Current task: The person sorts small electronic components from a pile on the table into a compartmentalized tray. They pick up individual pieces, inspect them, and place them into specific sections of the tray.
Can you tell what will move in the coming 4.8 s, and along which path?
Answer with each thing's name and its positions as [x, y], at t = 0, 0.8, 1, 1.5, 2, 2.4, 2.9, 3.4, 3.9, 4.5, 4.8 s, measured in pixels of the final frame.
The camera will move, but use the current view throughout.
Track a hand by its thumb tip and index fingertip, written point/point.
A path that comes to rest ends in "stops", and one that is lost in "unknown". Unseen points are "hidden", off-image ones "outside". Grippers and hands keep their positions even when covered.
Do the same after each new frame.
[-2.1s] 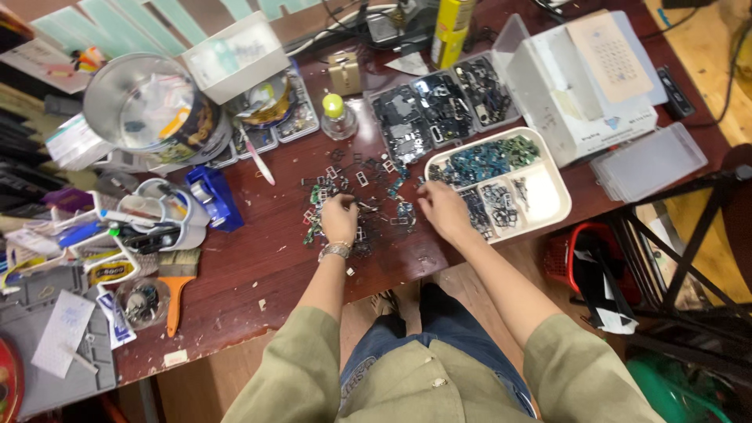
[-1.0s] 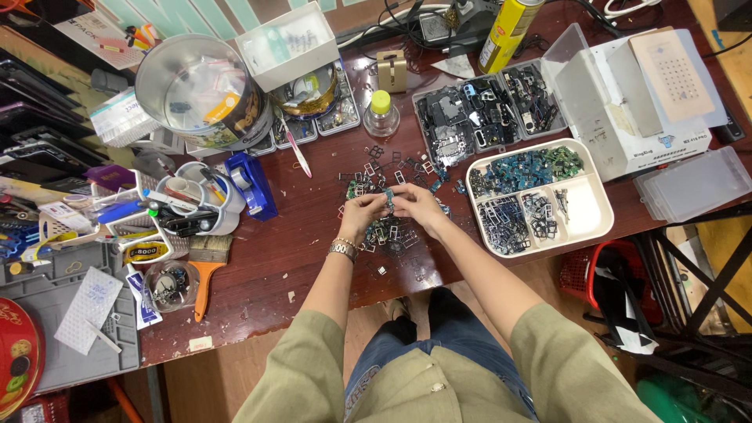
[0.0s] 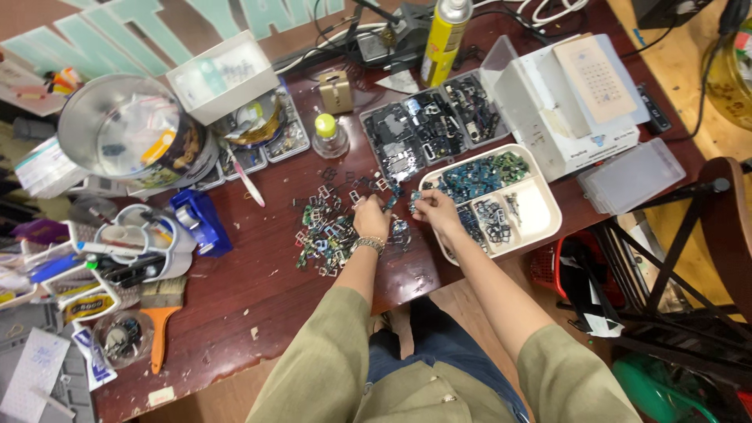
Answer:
small teal circuit board: [416, 202] [462, 184] [481, 178] hidden hidden hidden hidden hidden hidden hidden hidden
dark green circuit board: hidden hidden hidden hidden hidden hidden hidden hidden [357, 209] [372, 203] [387, 190]
left hand: [389, 211]/[380, 205] [452, 189]/[452, 186] [469, 184]/[473, 178] [420, 190]/[424, 185] [334, 229]/[331, 226] [340, 227]/[338, 223] [349, 218]/[344, 213] [346, 213]/[340, 211] [341, 206]/[340, 205] [363, 204]/[365, 199] [368, 200]/[371, 195]
right hand: [418, 202]/[419, 197] [468, 183]/[471, 178] [492, 175]/[496, 167] [450, 178]/[450, 169] [372, 223]/[370, 215] [366, 226]/[369, 216] [381, 205]/[380, 202] [374, 205]/[371, 202] [361, 201]/[359, 199] [377, 193]/[376, 191] [394, 183]/[392, 183]

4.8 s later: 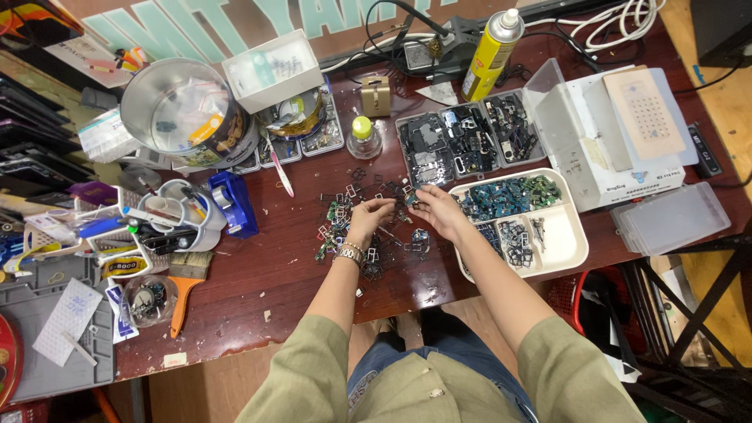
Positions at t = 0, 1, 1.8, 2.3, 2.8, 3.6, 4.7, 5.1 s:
dark green circuit board: [411, 197] [441, 194] [504, 194] hidden hidden hidden hidden hidden
small blue SIM tray: hidden hidden hidden hidden hidden [365, 210] [477, 227] [521, 232]
left hand: [392, 205]/[395, 200] [422, 197]/[424, 197] [491, 198]/[493, 198] [397, 201]/[395, 199] [337, 232]/[334, 227] [357, 208]/[355, 208] [472, 222]/[473, 221] [468, 239]/[475, 236]
right hand: [419, 192]/[417, 191] [454, 191]/[449, 185] [506, 188]/[511, 179] [428, 206]/[428, 196] [356, 237]/[359, 226] [380, 214]/[382, 213] [483, 231]/[483, 224] [516, 238]/[524, 228]

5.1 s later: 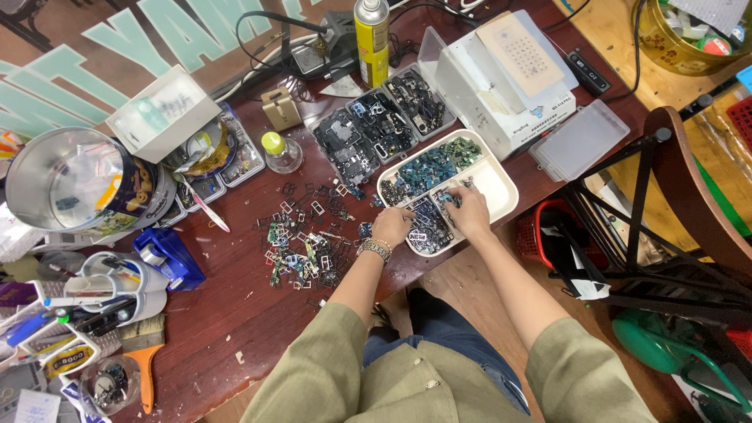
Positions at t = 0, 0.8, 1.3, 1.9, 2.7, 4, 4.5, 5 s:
thin silver strip: hidden [323, 236] [330, 230] [336, 224] [339, 213] [392, 183] [468, 185] hidden
left hand: [407, 221]/[413, 216] [297, 243]/[297, 240] [299, 244]/[297, 241] [313, 229]/[307, 228] [332, 213]/[328, 209] [384, 203]/[384, 201] [464, 188]/[464, 186] [450, 181]/[452, 180]
right hand: [448, 205]/[452, 194] [335, 238]/[335, 231] [328, 235]/[329, 231] [336, 223]/[337, 225] [344, 213]/[342, 209] [389, 176]/[393, 184] [469, 179]/[475, 180] [462, 169]/[463, 166]

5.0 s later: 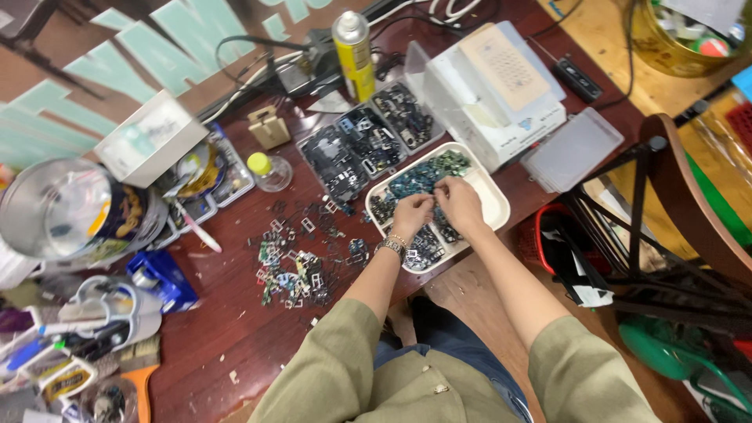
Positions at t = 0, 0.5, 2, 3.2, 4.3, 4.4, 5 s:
white SIM tray frame: hidden hidden [311, 233] [388, 222] hidden hidden hidden
green and gold circuit board: hidden hidden hidden hidden [284, 277] [282, 269] [321, 229]
left hand: [430, 200]/[433, 199] [305, 239]/[304, 237] [306, 239]/[303, 235] [380, 222]/[381, 217] [288, 275]/[286, 277] [281, 269]/[282, 269] [320, 234]/[320, 230]
right hand: [438, 190]/[439, 187] [338, 232]/[339, 228] [317, 236]/[315, 233] [398, 223]/[398, 216] [295, 268]/[297, 254] [298, 268]/[299, 255] [347, 224]/[348, 217]

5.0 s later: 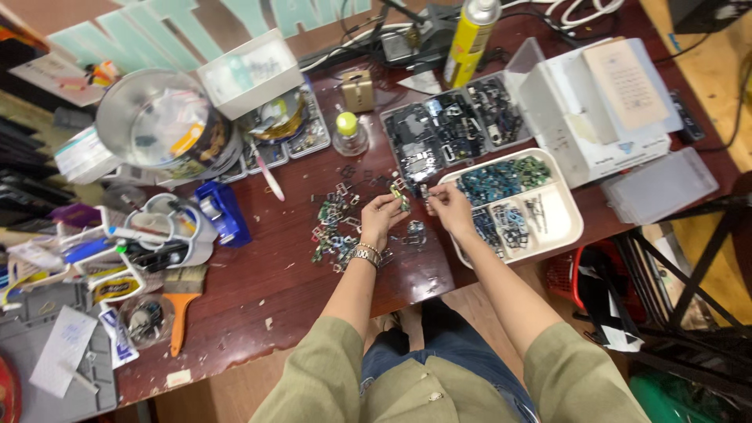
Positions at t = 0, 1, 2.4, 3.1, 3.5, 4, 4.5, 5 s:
green and gold circuit board: [399, 195] [537, 169] hidden hidden hidden hidden hidden hidden
small black frame piece: hidden hidden hidden [384, 200] [406, 201] [460, 207] hidden hidden
left hand: [398, 200]/[398, 197] [525, 179]/[524, 173] [374, 200]/[372, 198] [385, 207]/[377, 199] [401, 201]/[402, 199] [447, 198]/[449, 193] [416, 225]/[411, 219] [414, 222]/[406, 216]
right hand: [427, 198]/[429, 192] [551, 170]/[552, 163] [400, 208]/[405, 200] [407, 205]/[409, 200] [410, 206]/[409, 197] [470, 212]/[475, 212] [445, 212]/[449, 203] [439, 220]/[442, 211]

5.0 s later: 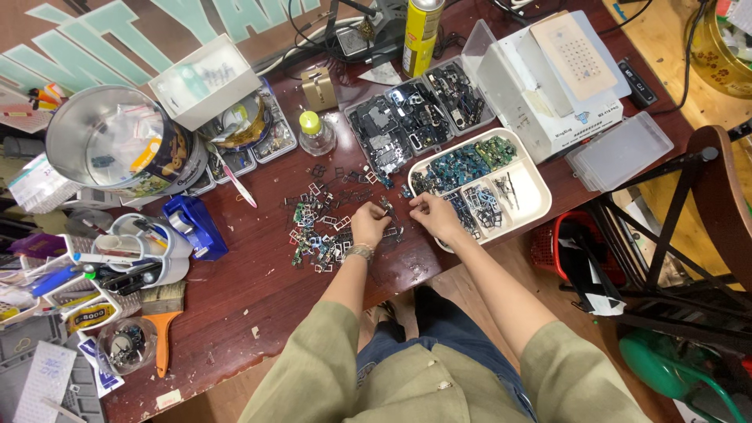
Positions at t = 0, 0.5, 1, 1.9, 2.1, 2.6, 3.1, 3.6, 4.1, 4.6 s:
small blue circuit board: [385, 208] [396, 192] [437, 169] [472, 154] [462, 163] hidden hidden hidden hidden hidden
left hand: [390, 219]/[380, 214] [392, 200]/[390, 194] [431, 173]/[430, 169] [399, 169]/[398, 167] [418, 192]/[415, 177] [398, 195]/[394, 189] [381, 219]/[379, 213] [377, 227]/[374, 224] [380, 219]/[377, 212] [392, 220]/[386, 212]
right hand: [413, 214]/[414, 204] [402, 198]/[401, 195] [439, 175]/[440, 174] [466, 159]/[471, 148] [453, 164]/[456, 156] [417, 184]/[415, 175] [410, 193]/[411, 187] [409, 201]/[409, 197] stops

